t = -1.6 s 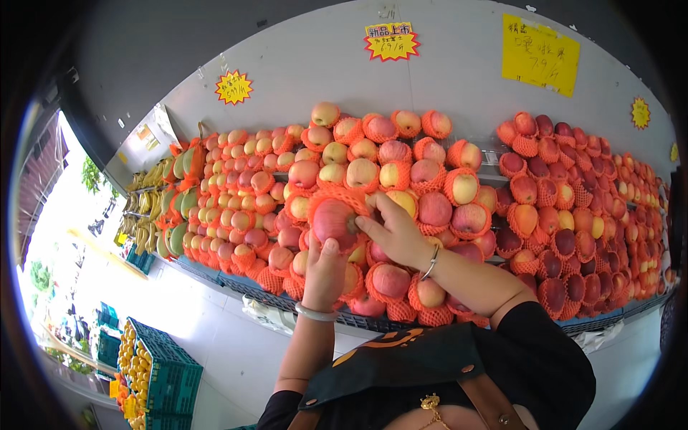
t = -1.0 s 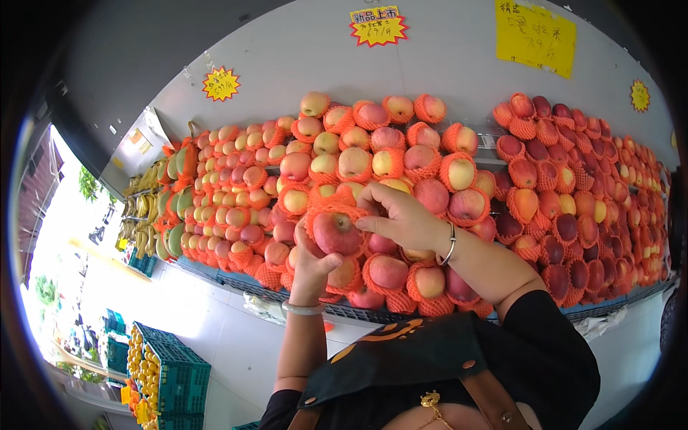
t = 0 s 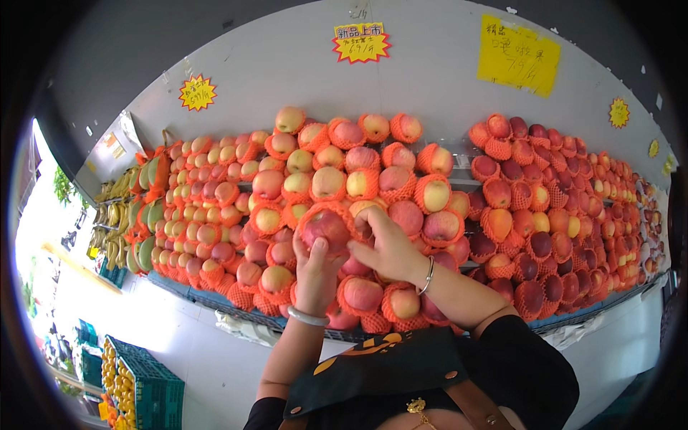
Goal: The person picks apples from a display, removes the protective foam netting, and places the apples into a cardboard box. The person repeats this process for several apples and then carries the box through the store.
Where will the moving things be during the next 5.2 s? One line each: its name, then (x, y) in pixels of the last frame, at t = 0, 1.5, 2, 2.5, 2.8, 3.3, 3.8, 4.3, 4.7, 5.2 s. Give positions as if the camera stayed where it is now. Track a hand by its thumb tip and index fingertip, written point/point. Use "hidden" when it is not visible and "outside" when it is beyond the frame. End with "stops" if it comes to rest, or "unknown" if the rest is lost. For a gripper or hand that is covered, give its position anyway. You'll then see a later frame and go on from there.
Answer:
left hand: (319, 238)/(314, 221) outside/(291, 423) outside unknown
right hand: (353, 246)/(360, 223) (294, 363)/(254, 358) outside outside outside outside outside outside outside outside

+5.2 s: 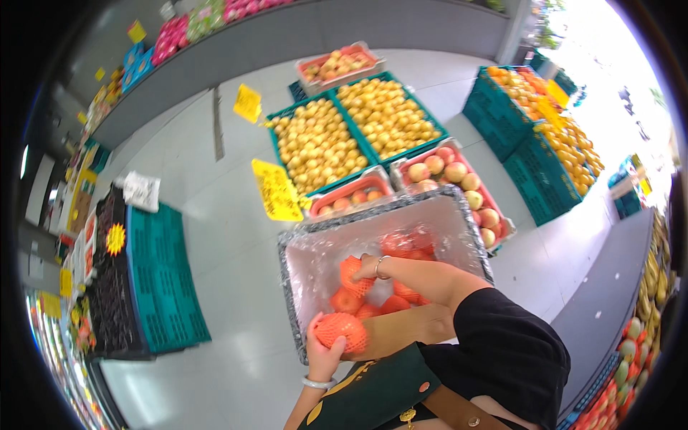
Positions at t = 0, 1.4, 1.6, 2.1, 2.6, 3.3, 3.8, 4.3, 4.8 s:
pale pink-yellow apple in orange foam net: (341, 333) outside outside outside hidden hidden hidden hidden hidden
yellow blushed apple in orange foam net: (356, 274) outside outside outside outside hidden hidden hidden hidden
left hand: (343, 338)/(321, 314) outside outside outside unknown
right hand: (352, 283)/(363, 262) outside outside outside outside unknown

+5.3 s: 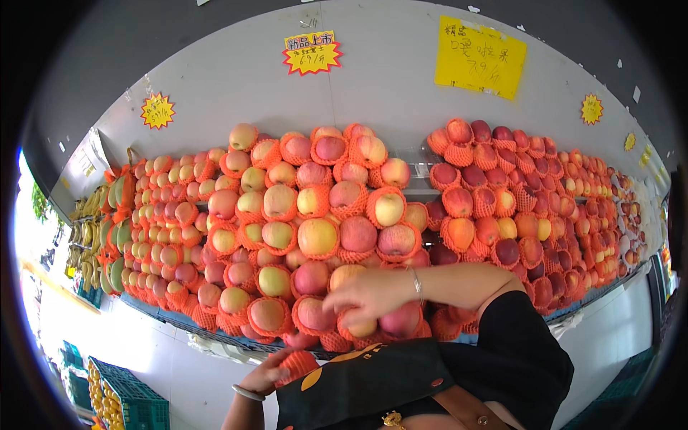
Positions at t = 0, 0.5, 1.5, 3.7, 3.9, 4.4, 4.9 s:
pale pink-yellow apple in orange foam net: (297, 368) (299, 293) (329, 303) (391, 139) (385, 140) hidden hidden
left hand: (290, 371)/(303, 349) (306, 309)/(285, 263) (342, 328)/(301, 261) (280, 297)/(279, 274) (273, 306)/(273, 285) (264, 401)/(257, 384) outside
right hand: (347, 329)/(327, 309) (318, 292)/(310, 264) (327, 273)/(317, 260) (389, 154)/(395, 126) (390, 154)/(395, 125) (379, 137)/(380, 126) (216, 363)/(189, 345)

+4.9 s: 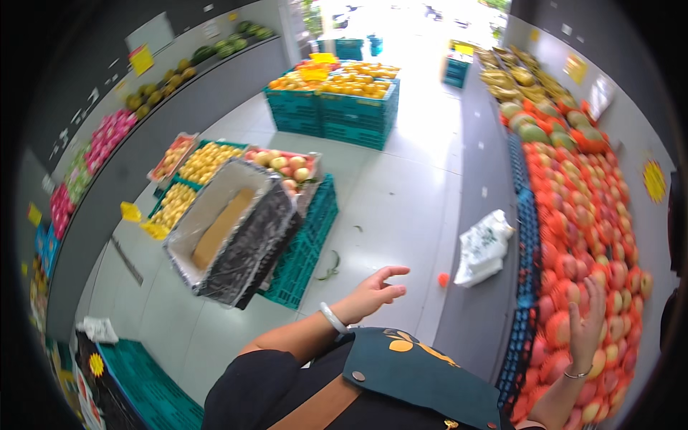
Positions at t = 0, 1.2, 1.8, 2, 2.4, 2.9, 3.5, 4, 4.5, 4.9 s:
brown cardboard sheet: (222, 228) (241, 247) (217, 226) (202, 215) (232, 231) stops
pink-red apple in orange foam net: hidden hidden (239, 224) (239, 224) (265, 242) (253, 230) (268, 223) (386, 309) (513, 370) (542, 367)
left hand: (402, 289)/(407, 272) (224, 305)/(219, 309) (210, 287)/(204, 291) (211, 270)/(202, 268) (219, 247)/(211, 242) (229, 238)/(224, 239) (272, 239)/(279, 210) (375, 317)/(409, 289) (499, 381)/(522, 352) (541, 378)/(551, 364)
right hand: (576, 304)/(588, 280) (274, 256)/(249, 251) (239, 221)/(231, 225) (216, 203)/(205, 204) (275, 243)/(264, 248) (260, 234)/(250, 226) (276, 230)/(279, 212) (412, 307)/(422, 305) (527, 384)/(528, 376) (546, 386)/(552, 385)

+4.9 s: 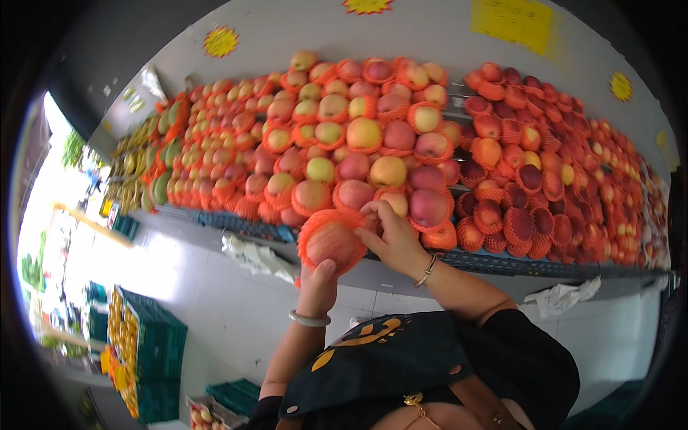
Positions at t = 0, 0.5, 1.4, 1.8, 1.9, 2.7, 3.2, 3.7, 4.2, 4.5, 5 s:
pink-red apple in orange foam net: (332, 242) (347, 219) (383, 180) (337, 61) (335, 46) hidden hidden hidden hidden hidden hidden
left hand: (329, 260)/(332, 227) (342, 229)/(356, 205) (366, 174)/(365, 167) (322, 191)/(317, 181) (315, 205)/(310, 196) (295, 310)/(288, 306) outside outside outside stops
right hand: (356, 232)/(361, 217) (365, 244)/(372, 201) (395, 200)/(361, 166) (334, 70)/(336, 44) (328, 56)/(337, 34) (325, 66)/(325, 49) (242, 269)/(220, 250) outside outside outside outside

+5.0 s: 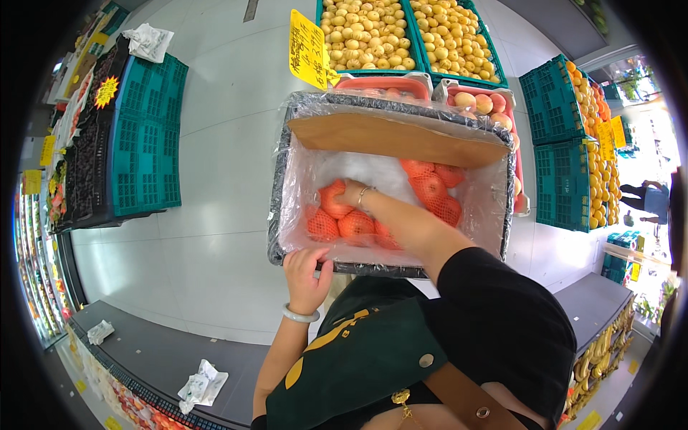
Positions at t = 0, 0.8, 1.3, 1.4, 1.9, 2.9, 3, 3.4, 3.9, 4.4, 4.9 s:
yellowish apple in orange foam net: (338, 199) (353, 266) (405, 380) (408, 404) outside outside outside outside outside outside hidden
left hand: (328, 262)/(328, 252) (331, 254)/(358, 220) (394, 385)/(426, 345) (394, 406)/(429, 372) outside outside outside outside outside outside (371, 397)/(379, 391)
right hand: (332, 201)/(344, 182) (350, 297)/(364, 258) (396, 382)/(414, 379) (398, 401)/(409, 400) outside outside outside outside outside outside outside

